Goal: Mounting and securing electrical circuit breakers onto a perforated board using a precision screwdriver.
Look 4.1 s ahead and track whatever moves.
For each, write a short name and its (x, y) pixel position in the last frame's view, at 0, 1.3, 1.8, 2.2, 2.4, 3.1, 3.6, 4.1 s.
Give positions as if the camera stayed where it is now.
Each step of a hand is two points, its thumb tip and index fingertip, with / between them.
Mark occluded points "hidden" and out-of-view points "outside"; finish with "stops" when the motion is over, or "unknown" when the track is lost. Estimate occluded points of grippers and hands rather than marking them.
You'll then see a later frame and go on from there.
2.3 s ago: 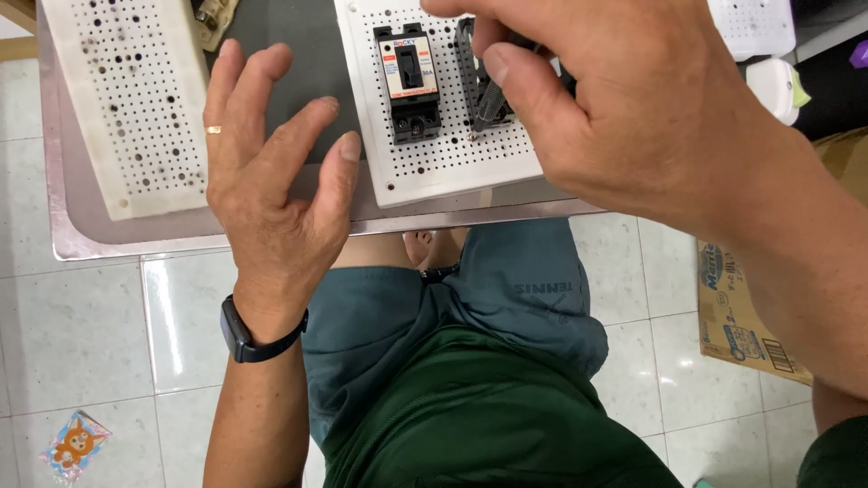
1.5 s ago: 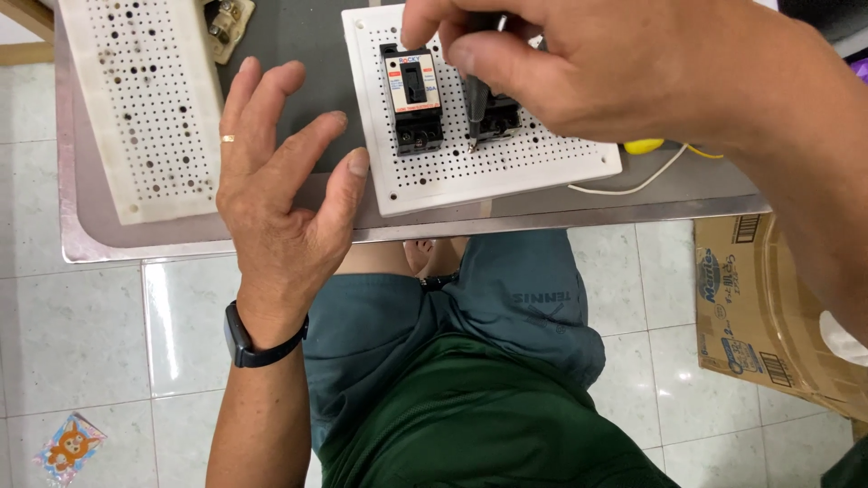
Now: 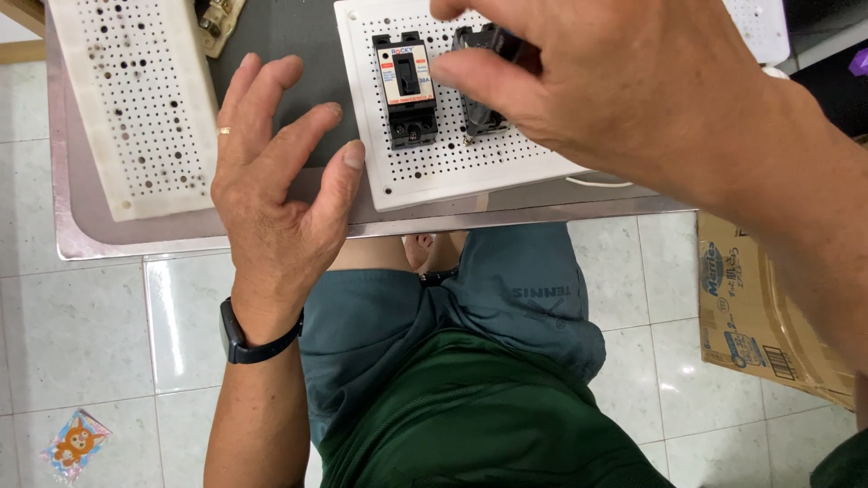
black precision screwdriver with blue cap: hidden (498, 53) (508, 58) (516, 61) (520, 63) (479, 37) (452, 82) (434, 88)
left hand: (353, 145)/(336, 115) (390, 158)/(321, 60) (389, 158)/(323, 62) (389, 155)/(326, 64) (389, 160)/(326, 64) (421, 176)/(350, 32) (425, 153)/(384, 50) (418, 145)/(386, 58)

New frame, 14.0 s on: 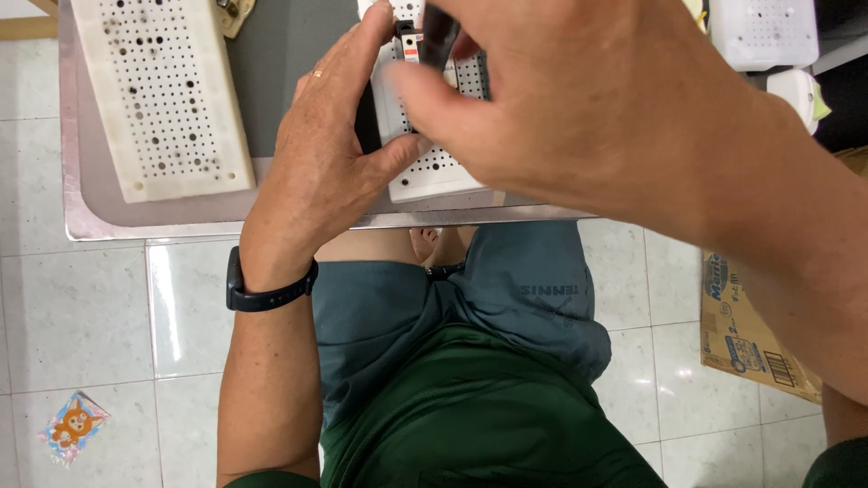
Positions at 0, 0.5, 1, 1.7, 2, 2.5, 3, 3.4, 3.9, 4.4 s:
black precision screwdriver with blue cap: (437, 38) (442, 34) (447, 30) (544, 75) (546, 75) (540, 79) (536, 83) (532, 86) (546, 85) (566, 79)
small metal screw: hidden hidden (418, 119) (470, 132) (469, 137) stops

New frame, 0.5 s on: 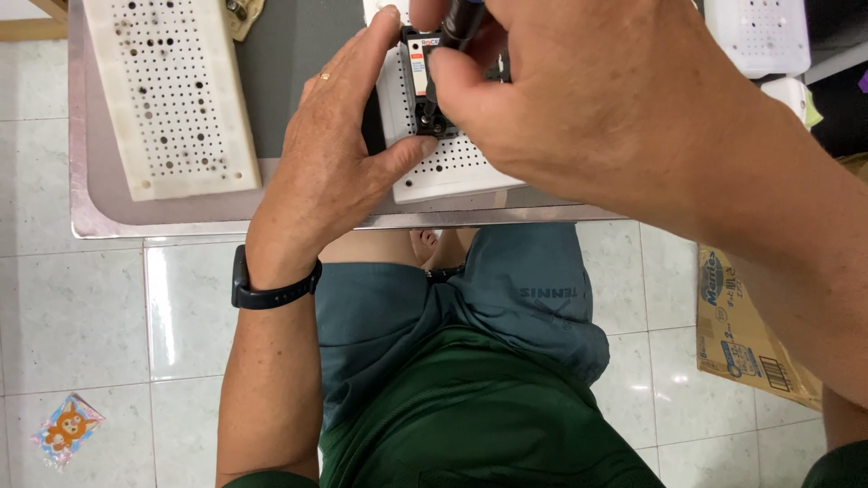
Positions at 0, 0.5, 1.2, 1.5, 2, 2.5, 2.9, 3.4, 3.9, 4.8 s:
black precision screwdriver with blue cap: (451, 33) (455, 29) (551, 74) (552, 75) (547, 78) (542, 82) (538, 85) (552, 84) (571, 79) (580, 76)
small metal screw: hidden (426, 117) (477, 129) (476, 135) (478, 136) (480, 137) (476, 134) (478, 136) stops

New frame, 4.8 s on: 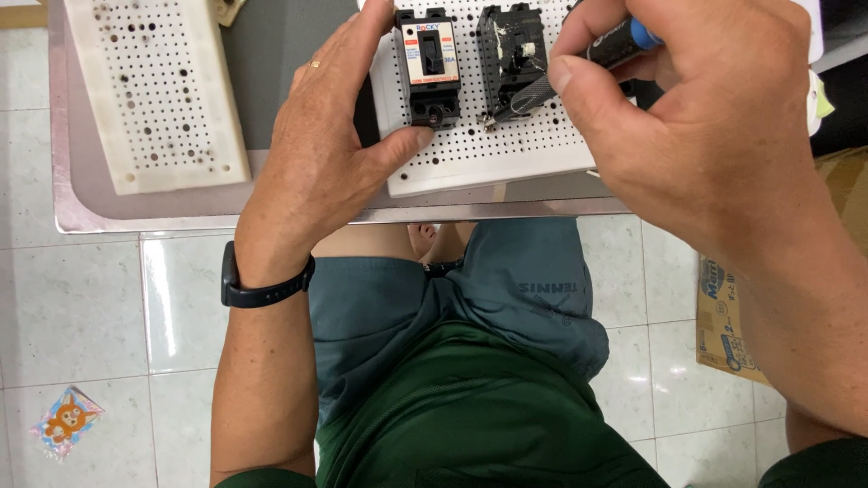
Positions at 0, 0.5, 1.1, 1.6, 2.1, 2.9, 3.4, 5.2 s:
black precision screwdriver with blue cap: (580, 65) (594, 65) (604, 72) (619, 73) (619, 52) (627, 56) (588, 78) hidden
small metal screw: (479, 127) (475, 128) (464, 140) (458, 135) (462, 137) (453, 136) (444, 126) hidden
left hand: (425, 131)/outside (435, 126)/(383, 0) (480, 132)/(461, 111) (468, 126)/(466, 114) (469, 126)/(468, 119) (462, 124)/(461, 122) (456, 119)/(452, 119) (347, 85)/(363, 60)
right hand: (575, 46)/(573, 62) (581, 45)/(588, 67) (596, 69)/(604, 87) (613, 91)/(617, 110) (601, 75)/(605, 90) (581, 75)/(581, 90) (573, 91)/(573, 107) unknown

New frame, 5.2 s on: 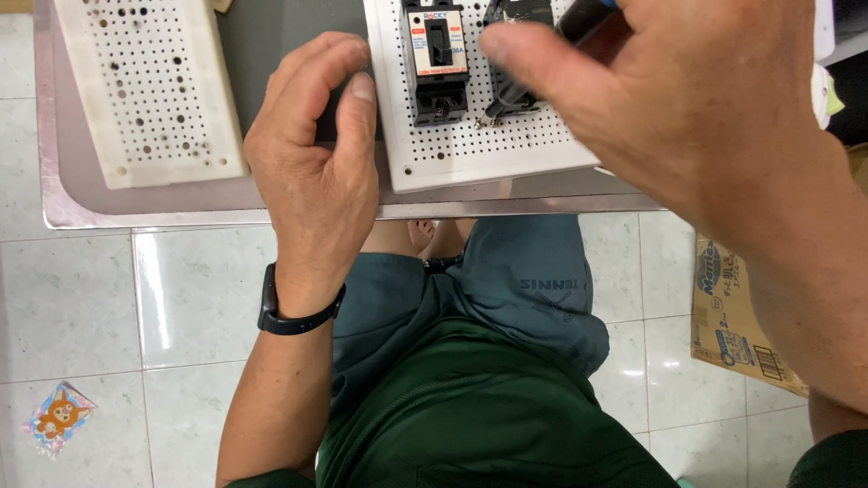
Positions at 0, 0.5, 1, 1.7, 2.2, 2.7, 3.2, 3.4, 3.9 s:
black precision screwdriver with blue cap: hidden (557, 51) (638, 48) (766, 43) (808, 7) outside outside hidden hidden
left hand: (353, 81)/(371, 55) (350, 80)/(367, 55) (369, 79)/(374, 51) (460, 125)/outside (461, 124)/outside (460, 120)/outside (470, 119)/outside (471, 119)/outside (480, 112)/outside

